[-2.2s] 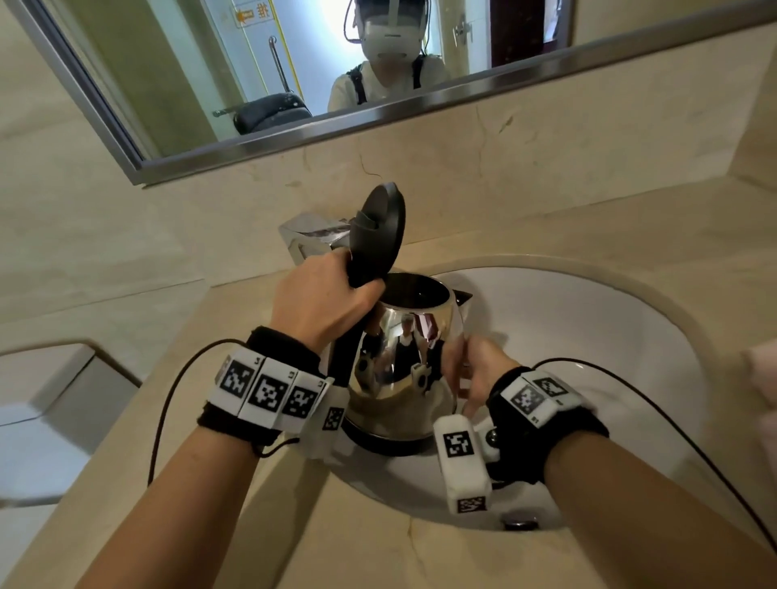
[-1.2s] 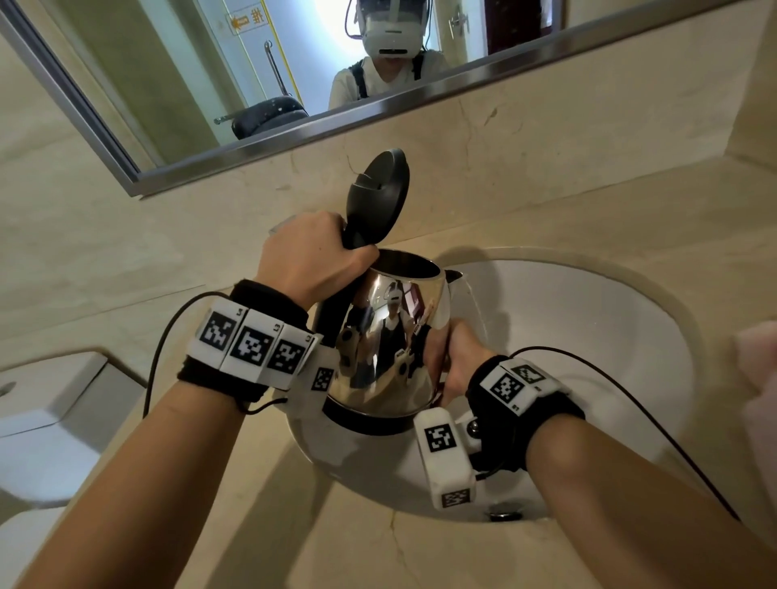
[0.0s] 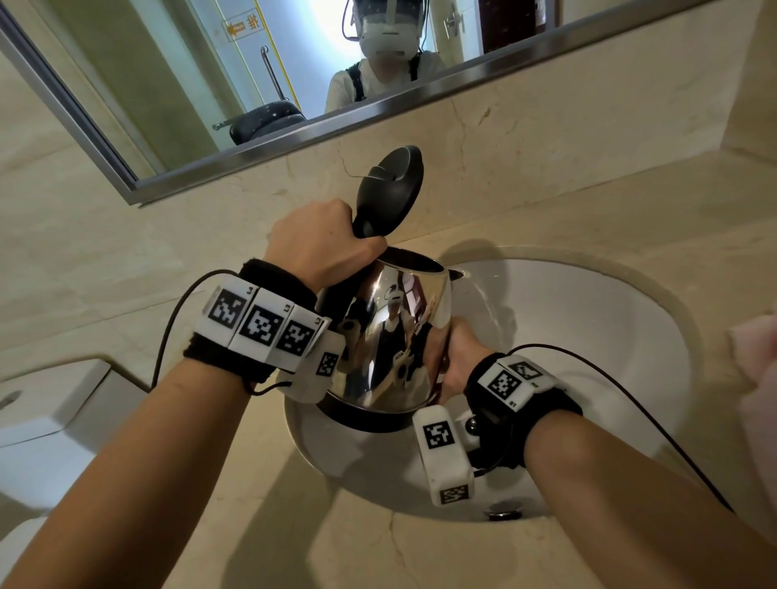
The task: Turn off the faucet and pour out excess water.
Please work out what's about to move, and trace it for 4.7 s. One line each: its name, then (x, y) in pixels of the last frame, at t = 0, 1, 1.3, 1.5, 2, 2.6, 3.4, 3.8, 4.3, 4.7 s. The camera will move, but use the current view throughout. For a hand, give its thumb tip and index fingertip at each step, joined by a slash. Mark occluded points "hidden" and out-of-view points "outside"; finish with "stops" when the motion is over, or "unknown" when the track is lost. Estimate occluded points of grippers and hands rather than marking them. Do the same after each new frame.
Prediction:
stainless steel electric kettle: (386, 340) (388, 339) (388, 337) (388, 338) (371, 343) (351, 335) (264, 371) (100, 497) outside outside
left hand: (380, 230)/(348, 241) (381, 232)/(351, 242) (383, 228)/(353, 237) (382, 229)/(352, 241) (358, 250)/(336, 250) (328, 272)/(322, 253) (262, 239)/(254, 220) (167, 258)/(163, 241) (16, 357)/(48, 306) outside/(6, 343)
right hand: (437, 326)/(411, 341) (438, 324)/(408, 337) (437, 325)/(414, 332) (437, 326)/(410, 327) (435, 319)/(423, 342) (435, 295)/(413, 326) (391, 271)/(379, 305) (354, 304)/(349, 333) (269, 353)/(275, 381) (199, 363)/(212, 415)

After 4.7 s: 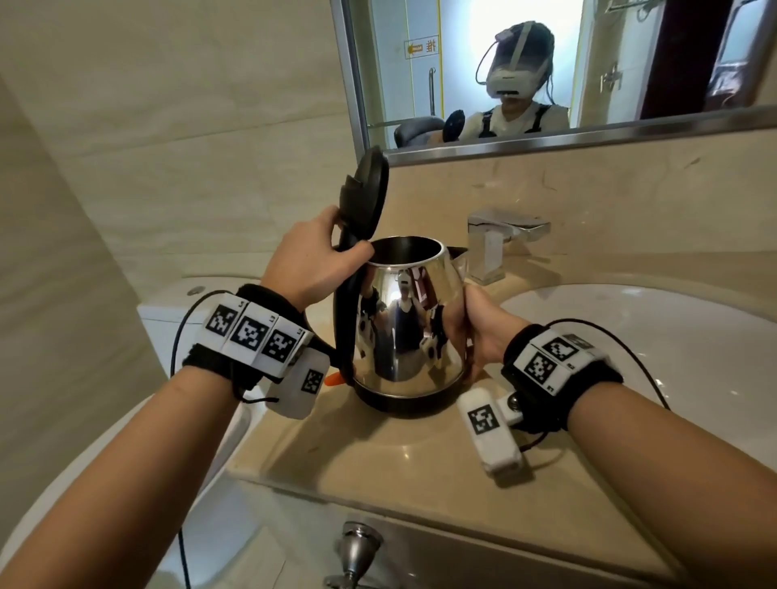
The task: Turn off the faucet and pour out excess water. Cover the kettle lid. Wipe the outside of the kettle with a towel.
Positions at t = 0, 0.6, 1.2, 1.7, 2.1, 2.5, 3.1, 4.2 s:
stainless steel electric kettle: (406, 325) (392, 327) (395, 328) (403, 328) (401, 331) (384, 337) stops
left hand: (374, 242)/(366, 225) (347, 254)/(344, 240) (384, 212)/(373, 164) (400, 233)/(405, 231) (400, 232)/(416, 230) (416, 220)/(413, 201) (504, 256)/(487, 239) (485, 316)/(478, 298)
right hand: (445, 284)/(428, 329) (437, 311)/(429, 320) (439, 298)/(434, 305) (442, 299)/(434, 306) (452, 292)/(444, 295) (457, 285)/(457, 282) (644, 307)/(645, 306) outside

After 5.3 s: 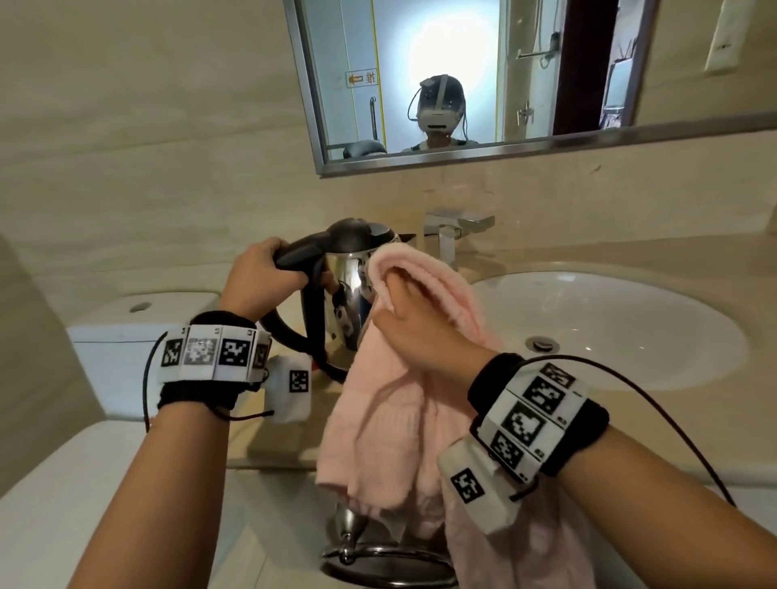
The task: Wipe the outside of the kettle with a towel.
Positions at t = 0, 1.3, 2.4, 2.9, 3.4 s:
stainless steel electric kettle: (358, 298) (359, 308) (359, 308) (357, 318) (362, 341)
pink towel: (413, 401) (423, 445) hidden (131, 384) (208, 370)
left hand: (301, 278)/(301, 262) (343, 329)/(352, 267) unknown
right hand: (375, 307)/(367, 269) (399, 344)/(388, 341) (256, 315)/(250, 312) (251, 308)/(254, 323) (322, 330)/(322, 355)

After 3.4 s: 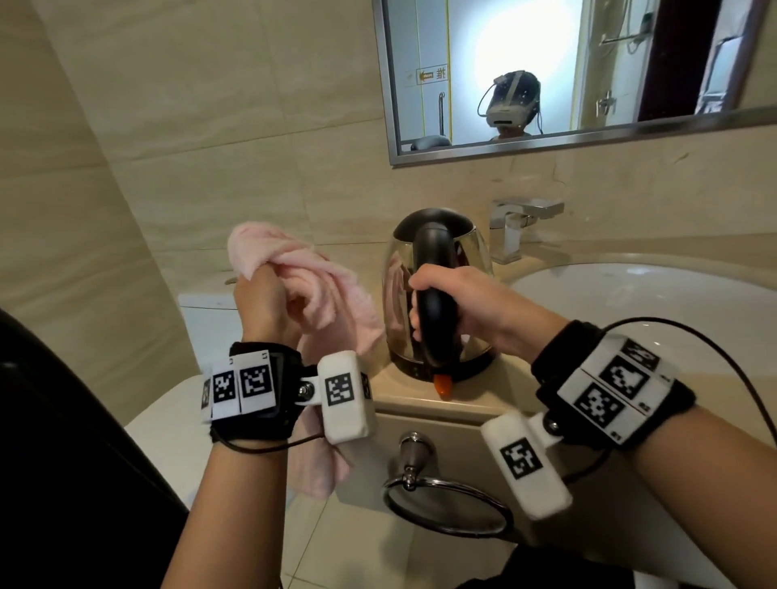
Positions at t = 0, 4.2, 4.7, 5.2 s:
stainless steel electric kettle: (437, 295) (504, 286) stops
pink towel: (313, 310) hidden (426, 342) (384, 298)
right hand: (405, 283)/(403, 304) (619, 257)/(619, 239) (621, 261)/(608, 242) (616, 261)/(603, 240)

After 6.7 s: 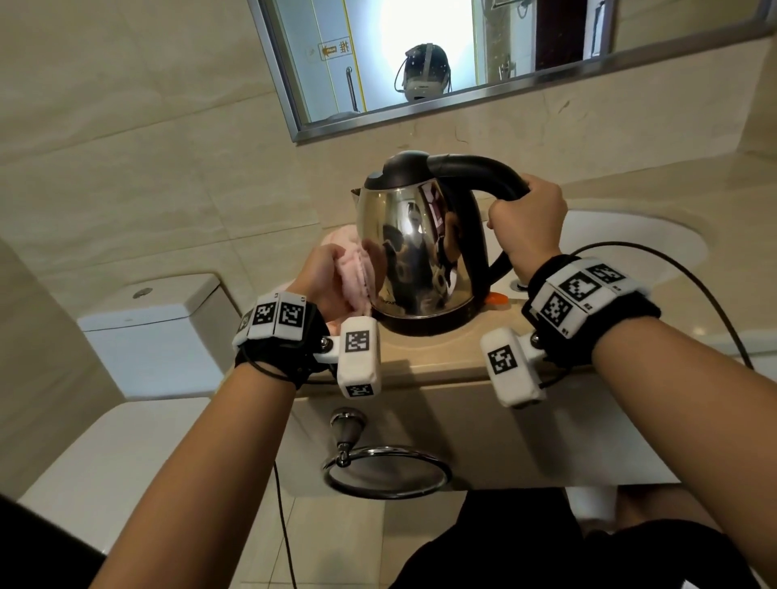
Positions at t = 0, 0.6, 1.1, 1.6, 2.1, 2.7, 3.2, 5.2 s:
stainless steel electric kettle: (419, 245) (426, 213) (410, 188) (388, 170) (368, 187) (412, 179) (426, 148) (356, 139)
pink towel: (348, 273) (327, 283) (326, 297) (323, 298) (308, 304) (315, 289) (349, 278) (421, 273)
left hand: (355, 259)/(376, 253) (353, 250)/(365, 267) (410, 286)/(424, 281) (370, 248)/(412, 239) (361, 243)/(378, 239) (355, 257)/(392, 246) (382, 286)/(399, 277) (390, 264)/(406, 260)
right hand: (500, 210)/(489, 197) (508, 185)/(502, 166) (490, 169)/(484, 150) (466, 146)/(462, 127) (448, 151)/(442, 131) (493, 152)/(485, 125) (509, 116)/(504, 88) (440, 108)/(433, 83)

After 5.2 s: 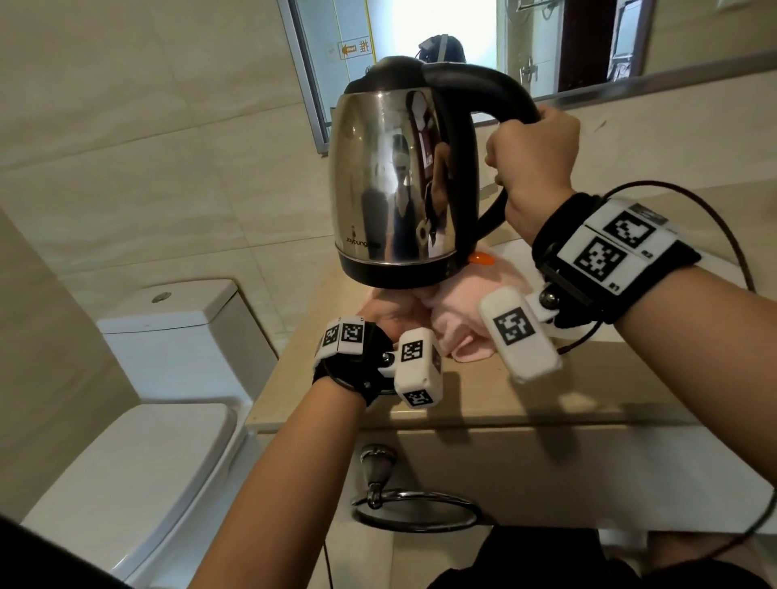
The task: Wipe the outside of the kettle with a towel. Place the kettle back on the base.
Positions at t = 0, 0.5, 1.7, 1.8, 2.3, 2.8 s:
stainless steel electric kettle: (403, 176) (435, 184) outside outside outside hidden
pink towel: (459, 310) (428, 345) (422, 332) (422, 332) (422, 332) hidden
left hand: (424, 294)/(441, 291) (375, 310)/(380, 305) (674, 247)/(728, 258) (741, 249)/outside outside outside
right hand: (494, 148)/(491, 124) (527, 157)/(522, 134) outside outside unknown

